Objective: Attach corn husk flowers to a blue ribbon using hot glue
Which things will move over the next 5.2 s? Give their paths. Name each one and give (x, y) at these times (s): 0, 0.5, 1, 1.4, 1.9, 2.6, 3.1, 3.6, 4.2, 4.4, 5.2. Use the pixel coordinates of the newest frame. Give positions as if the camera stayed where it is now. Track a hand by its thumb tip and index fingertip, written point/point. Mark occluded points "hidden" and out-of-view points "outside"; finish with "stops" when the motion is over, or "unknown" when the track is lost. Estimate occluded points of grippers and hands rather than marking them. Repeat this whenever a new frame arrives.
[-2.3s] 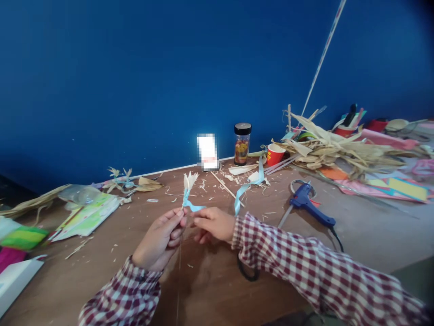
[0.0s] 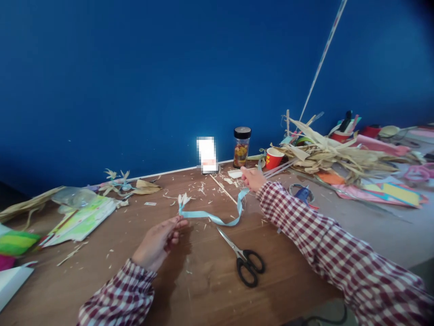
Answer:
blue hot glue gun: (303, 195) (303, 195) (303, 195) (303, 195) (303, 195) (303, 195) (300, 201) (313, 197) (350, 189) (353, 183) (206, 192)
thin roll of tape: (299, 190) (299, 190) (299, 190) (299, 190) (299, 190) (299, 190) (299, 190) (309, 192) (319, 193) (291, 197) (291, 197)
left hand: (180, 219)/(183, 218) (226, 192)/(226, 174) (203, 169)/(204, 184) (199, 168)/(202, 172) (192, 175)/(193, 180) (159, 203)/(157, 198) (167, 215)/(164, 214) (180, 235)/(171, 247) (177, 237)/(172, 247) (177, 236)/(172, 247) (176, 226)/(174, 236)

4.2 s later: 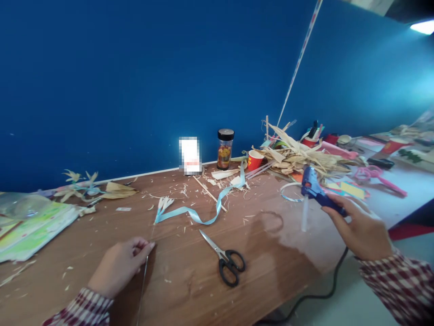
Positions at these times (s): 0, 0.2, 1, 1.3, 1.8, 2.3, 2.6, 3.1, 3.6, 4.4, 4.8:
corn husk flower on wire stem: (163, 206) (163, 206) (163, 206) (160, 208) (146, 209) (155, 207) (146, 199) (164, 209) (164, 210) (159, 207) (166, 211)
light blue ribbon: (205, 223) (205, 223) (205, 223) (189, 207) (183, 209) (183, 202) (189, 209) (184, 215) (180, 230) (181, 226) (182, 231)
blue hot glue gun: (315, 187) (317, 183) (186, 194) (198, 193) (195, 198) (195, 195) (209, 185) (203, 193) (196, 199) (194, 200) (190, 204)
thin roll of tape: (292, 192) (269, 196) stops
left hand: (154, 245)/(148, 256) (154, 244)/(148, 257) (153, 232)/(150, 244) (167, 211)/(160, 220) (157, 216)/(152, 222) (167, 220)/(170, 221) (159, 212)/(160, 212) (173, 220)/(177, 217) (173, 224)/(179, 218) (172, 221)/(176, 215) (179, 223)/(180, 218)
right hand: (324, 208)/(320, 193) (326, 204)/(323, 189) (197, 205)/(196, 200) (199, 204)/(202, 201) (199, 213)/(198, 205) (200, 211)/(210, 187) (212, 198)/(222, 181) (191, 211)/(190, 208) (186, 219)/(183, 218) (187, 221)/(190, 226) (186, 225)/(192, 230)

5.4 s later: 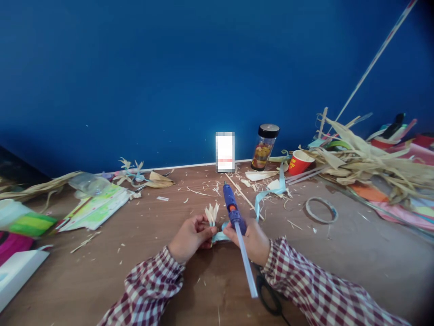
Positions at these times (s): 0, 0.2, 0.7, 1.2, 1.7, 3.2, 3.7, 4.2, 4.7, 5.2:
corn husk flower on wire stem: (212, 216) (212, 215) (207, 211) (209, 207) (202, 206) (195, 208) stops
light blue ribbon: (220, 236) (221, 235) (222, 230) (222, 228) (222, 224) (234, 212) (233, 212) (234, 210) (257, 203) (235, 212)
blue hot glue gun: (233, 208) (234, 208) (239, 204) (238, 204) (240, 211) (222, 221) (220, 221) (222, 220) (225, 213) (222, 220)
left hand: (221, 229)/(218, 223) (221, 228)/(216, 223) (215, 236)/(216, 218) (216, 230)/(214, 217) (205, 219)/(203, 221) (196, 219)/(194, 208) (196, 219)/(193, 206) (194, 218)/(193, 207) stops
right hand: (225, 229)/(229, 233) (226, 228)/(229, 232) (227, 223)/(230, 226) (227, 223)/(230, 226) (234, 228)/(235, 227) (232, 225)/(234, 241) (229, 226)/(230, 240) (229, 224)/(230, 237) (236, 215)/(235, 232) (231, 223)/(232, 239)

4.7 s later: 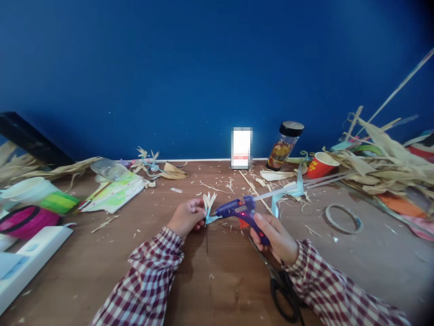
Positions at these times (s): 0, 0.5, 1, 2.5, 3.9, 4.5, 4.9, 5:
light blue ribbon: (274, 204) (249, 211) (247, 209) (236, 206) (237, 208) (238, 207) (241, 208) (243, 209)
blue hot glue gun: (241, 211) (237, 217) (234, 218) (231, 219) (230, 220) (231, 219) (233, 217) (235, 216)
right hand: (253, 214)/(251, 231) (248, 221)/(247, 238) (244, 224)/(245, 238) (243, 225)/(242, 235) (239, 227)/(240, 236) (242, 225)/(242, 235) stops

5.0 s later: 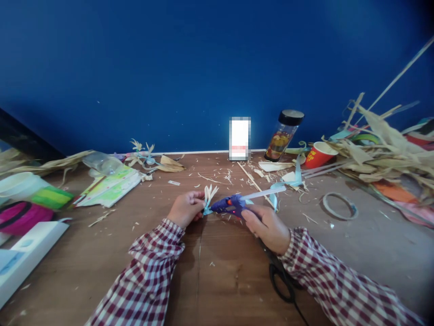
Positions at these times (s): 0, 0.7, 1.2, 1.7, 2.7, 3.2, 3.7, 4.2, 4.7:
light blue ribbon: (243, 199) (222, 205) (244, 201) (236, 198) stops
blue hot glue gun: (235, 206) (256, 198) (232, 208) (232, 209) (228, 211) (227, 212) (229, 210) (228, 211) (232, 210)
right hand: (242, 213)/(244, 224) (265, 207)/(253, 213) (239, 214)/(234, 223) (239, 214)/(234, 224) (235, 215)/(233, 225) (234, 215)/(233, 226) (235, 214)/(234, 226) (235, 215)/(233, 226) (240, 214)/(237, 224)

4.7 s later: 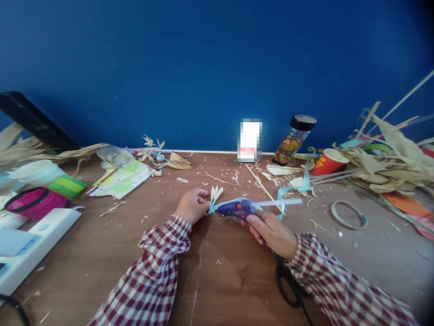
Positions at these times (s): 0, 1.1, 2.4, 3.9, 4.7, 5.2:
corn husk flower on wire stem: (215, 195) (219, 187) (249, 187) (231, 196) stops
light blue ribbon: (241, 199) (258, 212) (245, 207) (241, 214) stops
blue hot glue gun: (241, 210) (359, 216) stops
left hand: (211, 203)/(209, 194) (216, 196)/(211, 198) (233, 203)/(232, 197) (236, 209)/(230, 207) stops
right hand: (249, 214)/(245, 224) (374, 229)/(373, 220) (243, 190)/(241, 195) (241, 214)/(239, 215) stops

